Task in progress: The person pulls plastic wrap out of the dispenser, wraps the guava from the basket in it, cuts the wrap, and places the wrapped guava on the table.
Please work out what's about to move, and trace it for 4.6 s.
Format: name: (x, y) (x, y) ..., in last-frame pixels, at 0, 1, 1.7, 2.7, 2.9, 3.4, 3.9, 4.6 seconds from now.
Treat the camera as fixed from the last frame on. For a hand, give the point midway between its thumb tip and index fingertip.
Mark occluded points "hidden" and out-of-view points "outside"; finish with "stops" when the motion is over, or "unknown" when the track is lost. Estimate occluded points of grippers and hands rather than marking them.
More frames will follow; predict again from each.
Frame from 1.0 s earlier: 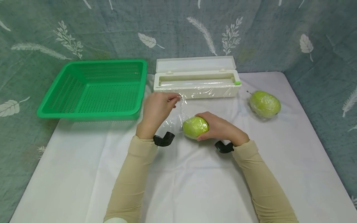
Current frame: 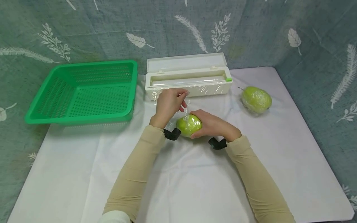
green guava: (190, 125) (190, 125) (191, 123) (190, 123) (189, 123) (190, 124) (190, 123) (195, 120)
clear plastic wrap sheet: (186, 110) (187, 111) (188, 105) (188, 102) stops
left hand: (182, 94) (180, 99) (184, 104) (183, 109) (185, 111) (186, 114) (185, 113) (192, 123)
right hand: (183, 126) (183, 125) (186, 117) (181, 119) (181, 123) (182, 123) (182, 122) (186, 116)

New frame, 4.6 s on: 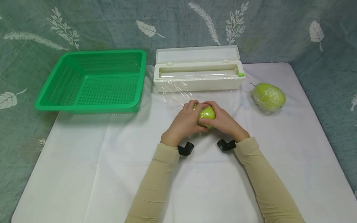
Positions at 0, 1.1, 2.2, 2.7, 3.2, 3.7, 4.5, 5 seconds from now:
green guava: (204, 115) (202, 112) (207, 106) (206, 107) (205, 111) (203, 110) stops
small green cutter slider: (241, 74) (241, 74) (241, 74) (241, 74) (241, 76) (241, 76) (236, 76) (231, 77)
left hand: (200, 118) (198, 110) (206, 105) (207, 105) (204, 106) (200, 107) stops
right hand: (194, 112) (195, 112) (202, 108) (219, 83) (232, 76) (231, 76) (229, 78) (226, 79)

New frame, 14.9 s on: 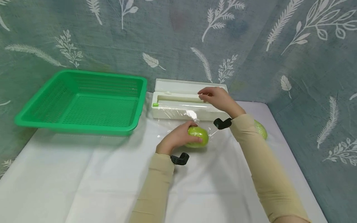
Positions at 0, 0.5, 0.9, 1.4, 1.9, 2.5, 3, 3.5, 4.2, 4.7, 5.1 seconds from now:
clear plastic wrap sheet: (192, 122) (196, 123) (198, 122) stops
right hand: (191, 96) (221, 109) (225, 115) (217, 117) (216, 117) (216, 115) (215, 114) (212, 113) (211, 118) (206, 127) (204, 124)

